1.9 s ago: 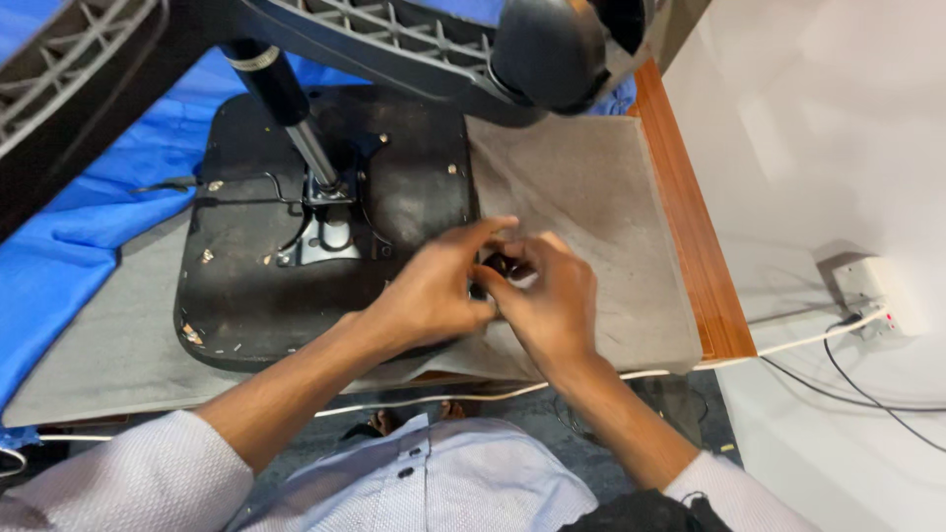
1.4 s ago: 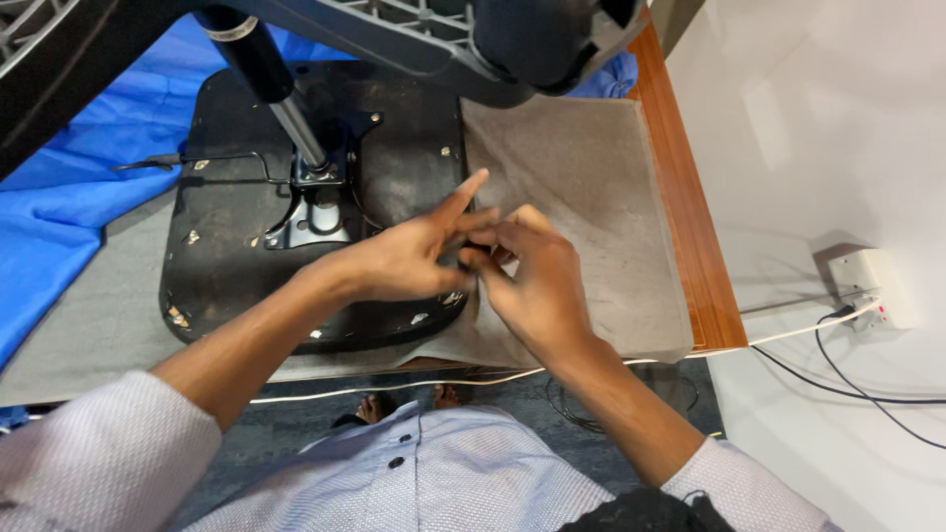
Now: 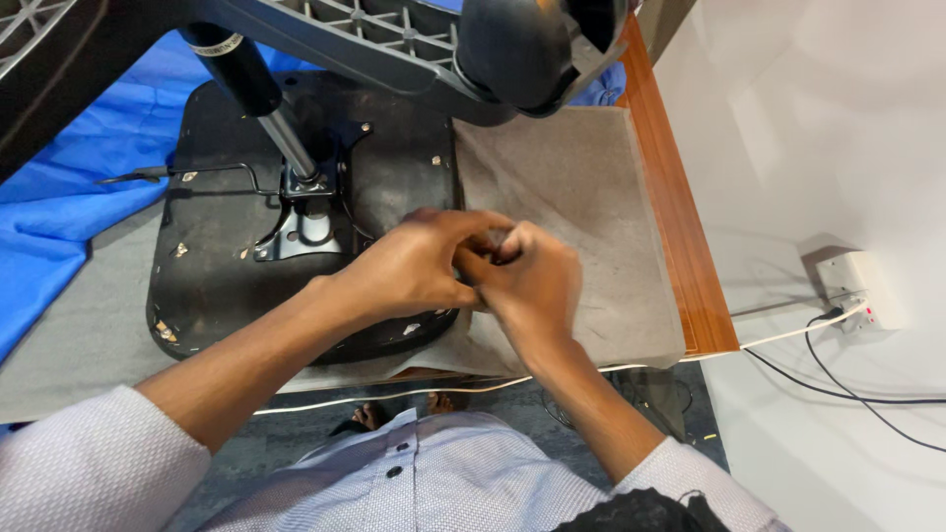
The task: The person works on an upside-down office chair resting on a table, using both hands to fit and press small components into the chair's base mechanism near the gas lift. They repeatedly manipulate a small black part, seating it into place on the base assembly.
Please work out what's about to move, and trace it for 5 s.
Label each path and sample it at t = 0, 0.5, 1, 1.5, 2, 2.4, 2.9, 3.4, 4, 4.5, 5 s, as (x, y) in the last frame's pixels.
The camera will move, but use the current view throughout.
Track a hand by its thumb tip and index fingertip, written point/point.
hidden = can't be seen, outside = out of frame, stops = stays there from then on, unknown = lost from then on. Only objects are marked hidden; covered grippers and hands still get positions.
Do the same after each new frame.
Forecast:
small black part: (485, 251) (487, 256) (481, 255) (466, 242) (472, 246) (452, 272) (470, 249) (469, 255) (456, 268) (460, 251) (447, 256)
left hand: (467, 293)/(503, 220) (459, 279)/(488, 165) (449, 283)/(487, 170) (475, 266)/(474, 172) (472, 281)/(469, 229) (453, 294)/(499, 244) (466, 271)/(460, 240) (475, 274)/(473, 233) (454, 295)/(485, 212) (462, 268)/(476, 214) (447, 275)/(464, 234)
right hand: (464, 246)/(497, 267) (456, 250)/(480, 250) (454, 248)/(470, 240) (475, 252)/(460, 214) (443, 247)/(471, 241) (465, 271)/(457, 251) (455, 255)/(465, 232) (452, 257)/(458, 234) (456, 270)/(463, 239) (451, 261)/(467, 233) (428, 255)/(441, 235)

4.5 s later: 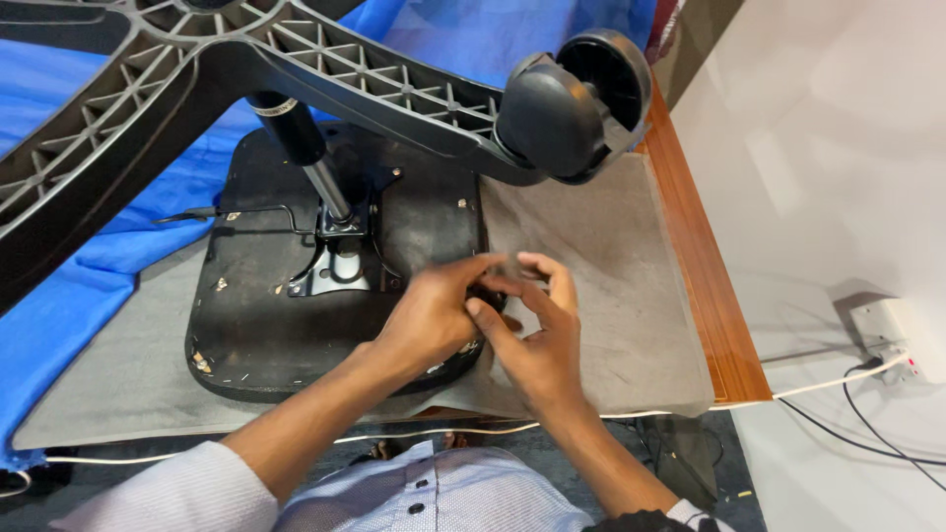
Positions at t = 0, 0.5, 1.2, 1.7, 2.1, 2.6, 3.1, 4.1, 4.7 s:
small black part: (488, 297) (474, 302) (467, 288) (471, 302) (471, 296) (476, 297) (472, 304) (488, 291) (496, 299)
left hand: (489, 313)/(503, 262) (474, 319)/(490, 280) (462, 310)/(476, 240) (471, 316)/(485, 261) (483, 316)/(483, 261) (471, 318)/(486, 275) (481, 332)/(507, 268) (493, 318)/(510, 282) (489, 321)/(499, 287)
right hand: (480, 307)/(496, 281) (457, 300)/(469, 281) (465, 290)/(468, 261) (449, 305)/(464, 288) (452, 299)/(462, 277) (455, 304)/(461, 280) (473, 302)/(477, 281) (491, 293)/(494, 271) (481, 303)/(504, 280)

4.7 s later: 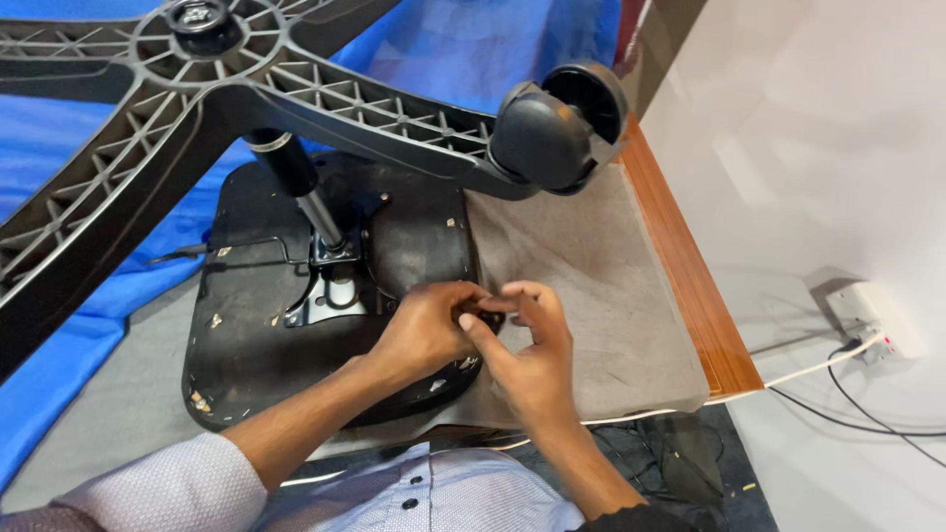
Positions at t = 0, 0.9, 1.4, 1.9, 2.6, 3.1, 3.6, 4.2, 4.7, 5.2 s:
small black part: (486, 318) (489, 313) (498, 300) (480, 315) (472, 325) (478, 317) (482, 316) (469, 320) (465, 314) (469, 310)
left hand: (481, 340)/(489, 306) (116, 303)/(101, 299) (153, 305)/(123, 283) (471, 341)/(480, 274) (478, 337)/(487, 308) (481, 342)/(497, 275) (486, 334)/(501, 289) (461, 338)/(473, 302) (471, 331)/(491, 284) (468, 335)/(488, 278)
right hand: (472, 323)/(493, 299) (467, 313)/(480, 299) (489, 301)/(494, 282) (481, 314)/(479, 291) (472, 324)/(473, 304) (478, 323)/(485, 292) (486, 325)/(486, 299) (454, 325)/(456, 305) (466, 319)/(463, 295) (467, 317)/(471, 289)

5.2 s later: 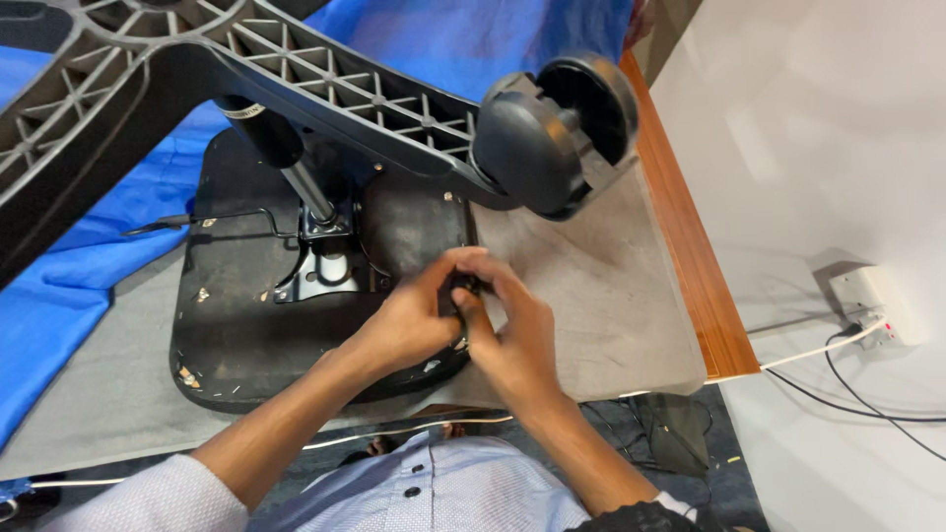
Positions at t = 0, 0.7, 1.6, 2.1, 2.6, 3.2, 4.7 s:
left hand: (461, 312)/(484, 252) (467, 312)/(485, 269) (461, 329)/(497, 249) (455, 323)/(466, 246) (459, 313)/(475, 276) (471, 303)/(481, 254) (467, 311)/(470, 251)
right hand: (460, 294)/(465, 264) (459, 303)/(470, 287) (463, 308)/(470, 278) (454, 304)/(459, 273) (453, 297)/(467, 272) (462, 297)/(463, 267) (459, 301)/(472, 277)

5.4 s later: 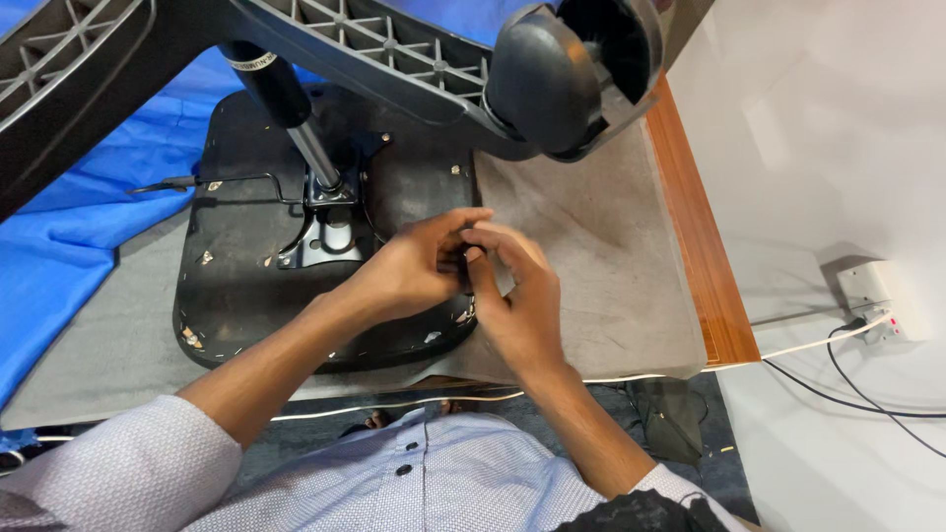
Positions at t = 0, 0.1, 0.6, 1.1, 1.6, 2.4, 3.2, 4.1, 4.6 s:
left hand: (464, 276)/(494, 214) (464, 282)/(473, 225) (479, 267)/(480, 214) (477, 281)/(503, 222) (467, 279)/(491, 218) (472, 286)/(506, 215) (467, 279)/(467, 220) (468, 270)/(475, 217) (461, 291)/(478, 214)
right hand: (471, 251)/(470, 236) (456, 261)/(466, 244) (464, 257)/(467, 239) (469, 254)/(471, 221) (463, 250)/(467, 230) (459, 267)/(470, 240) (453, 269)/(457, 245) (455, 262)/(457, 236) (468, 264)/(470, 238)

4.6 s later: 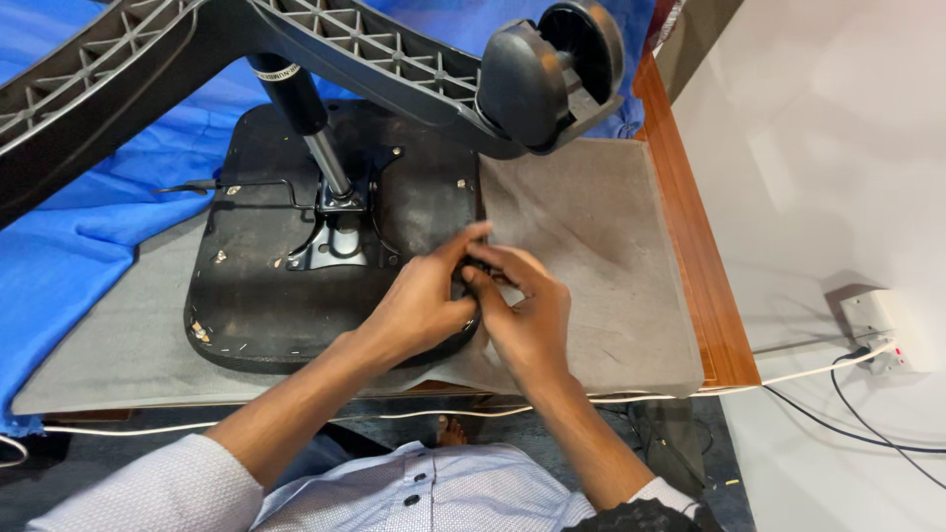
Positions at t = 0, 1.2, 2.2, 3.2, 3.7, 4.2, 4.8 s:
left hand: (463, 300)/(482, 228) (473, 290)/(478, 244) (475, 292)/(497, 246) (478, 306)/(495, 255) (462, 316)/(497, 243) (460, 306)/(505, 239) (460, 295)/(474, 227)
right hand: (471, 274)/(473, 249) (457, 285)/(467, 264) (469, 282)/(473, 260) (461, 283)/(470, 261) (463, 287)/(463, 262) (465, 287)/(476, 267) (447, 283)/(450, 261)

